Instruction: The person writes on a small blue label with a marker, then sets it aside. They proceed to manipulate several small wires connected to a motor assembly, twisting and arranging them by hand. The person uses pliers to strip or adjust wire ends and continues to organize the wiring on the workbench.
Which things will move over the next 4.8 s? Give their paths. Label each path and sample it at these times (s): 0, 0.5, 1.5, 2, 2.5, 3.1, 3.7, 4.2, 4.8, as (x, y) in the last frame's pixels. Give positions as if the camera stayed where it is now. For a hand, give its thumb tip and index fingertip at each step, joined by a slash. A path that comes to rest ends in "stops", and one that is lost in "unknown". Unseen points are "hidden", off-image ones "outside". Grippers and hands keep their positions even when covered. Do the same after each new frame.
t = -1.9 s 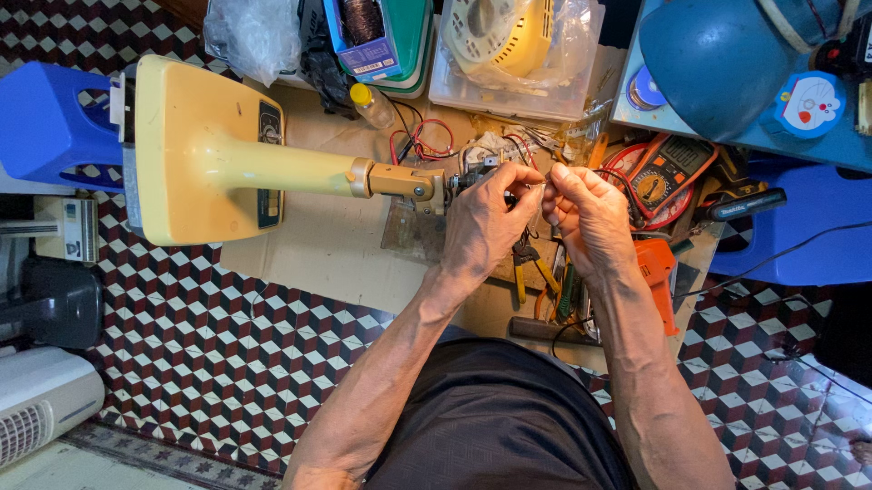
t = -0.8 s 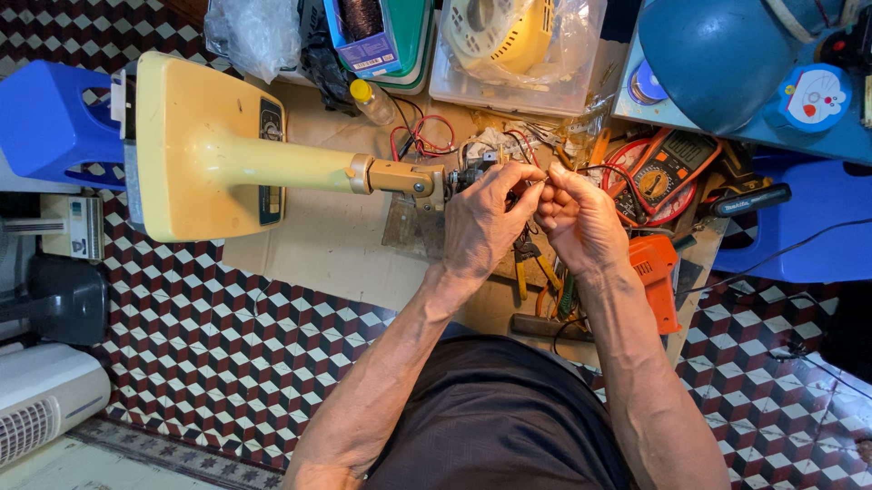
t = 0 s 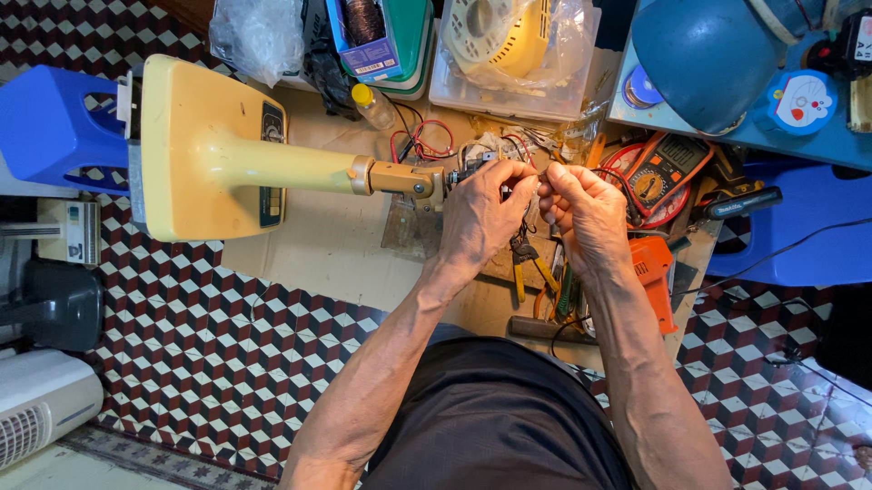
bunch of thin motor wires: (533, 181) (532, 181) (535, 181) (534, 184) (534, 185) (539, 185) (520, 210) (520, 210) (499, 212)
left hand: (532, 178)/(529, 174) (534, 179)/(527, 170) (534, 182)/(532, 173) (535, 183)/(533, 177) (532, 185)/(532, 178) (537, 186)/(533, 178) (512, 183)/(512, 155) (444, 271)/(448, 271) (490, 221)/(491, 195)
right hand: (559, 169)/(550, 175) (555, 168)/(549, 173) (560, 170)/(550, 176) (559, 175)/(551, 180) (561, 178)/(551, 182) (569, 180)/(554, 179) (587, 173)/(573, 162) (592, 213)/(579, 230) (524, 232)/(531, 219)

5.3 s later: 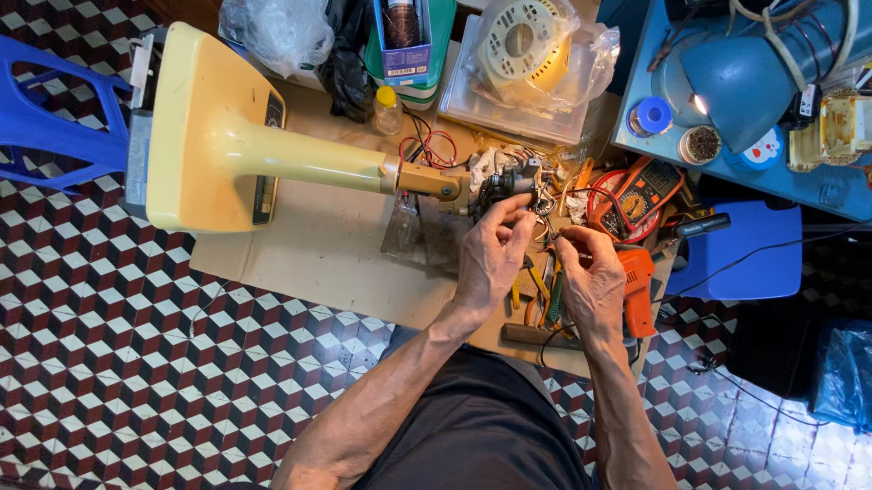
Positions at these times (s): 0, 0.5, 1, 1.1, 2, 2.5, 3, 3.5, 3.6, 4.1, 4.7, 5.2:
bunch of thin motor wires: (540, 218) (545, 220) (548, 226) (551, 230) (548, 231) (549, 230) (548, 229) (556, 226) (557, 224) (571, 216) (547, 224) (549, 225)
left hand: (533, 217)/(530, 199) (519, 230)/(514, 217) (530, 248)/(528, 241) (531, 253)/(529, 247) (531, 252)/(528, 237) (530, 250)/(529, 230) (529, 246)/(521, 241) (540, 243)/(534, 239) (543, 242)/(536, 238) (559, 227)/(553, 222) (514, 248)/(509, 247) (528, 235)/(529, 233)
right hand: (561, 242)/(566, 232) (586, 221)/(585, 211) (564, 232)/(560, 222) (553, 240)/(554, 225) (543, 248)/(553, 229) (542, 247)/(547, 234) (552, 241)/(560, 232) (561, 231)/(565, 228) (562, 234)/(567, 227) (556, 244)/(554, 237) (556, 226)/(548, 224) (552, 251)/(552, 237)

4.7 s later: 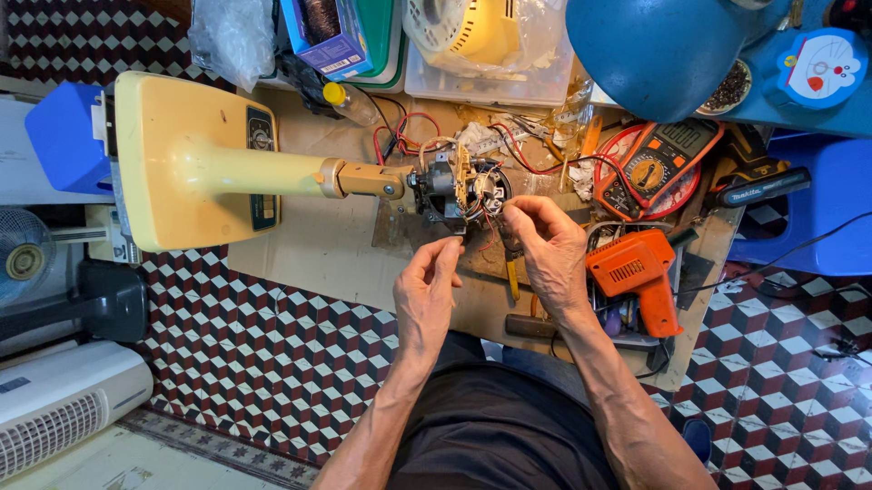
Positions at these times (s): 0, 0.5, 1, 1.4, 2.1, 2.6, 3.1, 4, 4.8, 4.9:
left hand: (452, 243)/(459, 239) (480, 224)/(491, 218) (479, 221)/(489, 225) (473, 227)/(480, 227) (498, 238)/(499, 239) (470, 242)/(472, 226) (469, 241)/(464, 229) (461, 238)/(476, 230) (472, 220)/(482, 230) (470, 222)/(481, 232)
right hand: (511, 210)/(507, 207) (497, 244)/(496, 227) (514, 220)/(505, 215) (496, 220)/(500, 211) (518, 209)/(506, 211) (520, 215)/(514, 211) (520, 218)/(516, 215) (494, 236)/(491, 225) (515, 217)/(490, 230) (534, 208)/(493, 228)

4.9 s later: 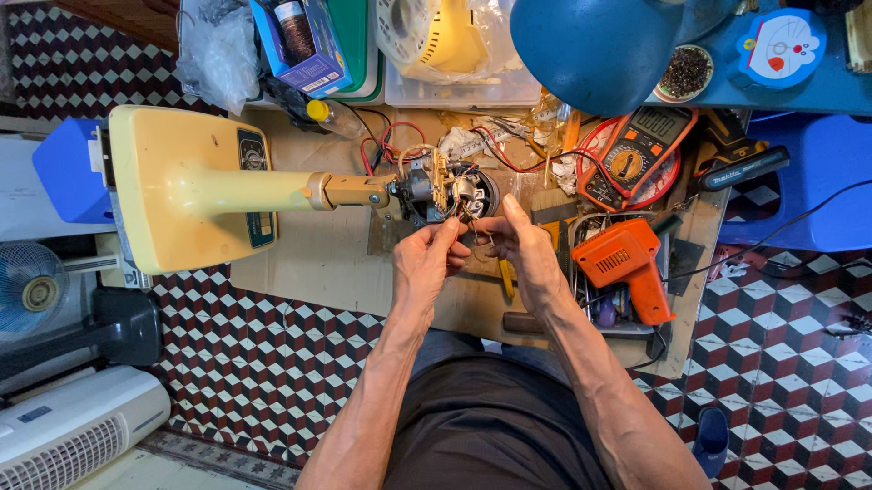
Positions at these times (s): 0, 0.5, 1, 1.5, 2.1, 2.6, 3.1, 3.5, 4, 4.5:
left hand: (452, 220)/(465, 230) (456, 226)/(461, 229) (446, 228)/(460, 226) (470, 226)/(462, 225) (470, 228)/(465, 228) (455, 225)/(461, 232) (449, 222)/(458, 230) (451, 224)/(461, 231) (455, 227)/(462, 233) (453, 231)/(458, 235)
right hand: (513, 202)/(476, 224) (472, 222)/(480, 209) (464, 224)/(467, 225) (461, 233)/(473, 225) (471, 236)/(477, 231) (499, 225)/(501, 211) (496, 229)/(484, 222) (503, 237)/(487, 236) (475, 226)/(490, 210) (473, 179)/(480, 179)

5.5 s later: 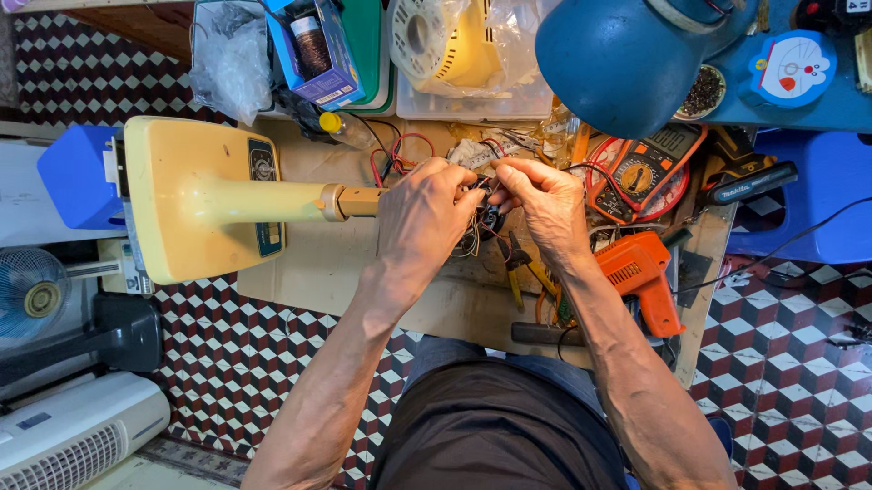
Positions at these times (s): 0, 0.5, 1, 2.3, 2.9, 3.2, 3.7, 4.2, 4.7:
bunch of thin motor wires: (477, 229) (476, 226) (478, 225) (474, 227) (477, 219) (479, 221) (489, 212) stops
left hand: (482, 191)/(471, 180) (473, 183)/(471, 185) (485, 186)/(481, 185) (447, 199)/(446, 195) (468, 197)/(467, 192) (482, 201)/(481, 193) (489, 196)/(489, 185) (494, 195)/(491, 189) (495, 192)/(498, 190)
right hand: (505, 171)/(494, 165) (504, 189)/(501, 171) (506, 192)/(508, 170) (511, 200)/(504, 193) (495, 209)/(491, 203) (492, 210)/(489, 202) (498, 209)/(494, 200) stops

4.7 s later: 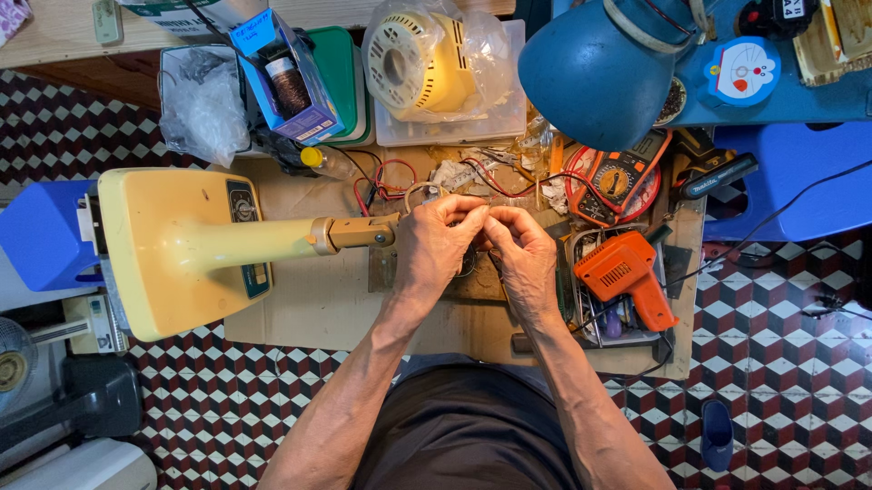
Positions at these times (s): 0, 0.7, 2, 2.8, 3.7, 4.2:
bunch of thin motor wires: (482, 225) (485, 227) (501, 220) stops
left hand: (485, 207)/(486, 204) (487, 210)/(487, 205) (495, 229)/(492, 220) (496, 226)/(494, 216) (496, 229)/(491, 222) (492, 229)/(489, 225)
right hand: (490, 222)/(483, 215) (489, 222)/(483, 216) (511, 227)/(513, 215) (511, 235)/(513, 211) (509, 230)/(511, 220) (514, 225)/(510, 236)

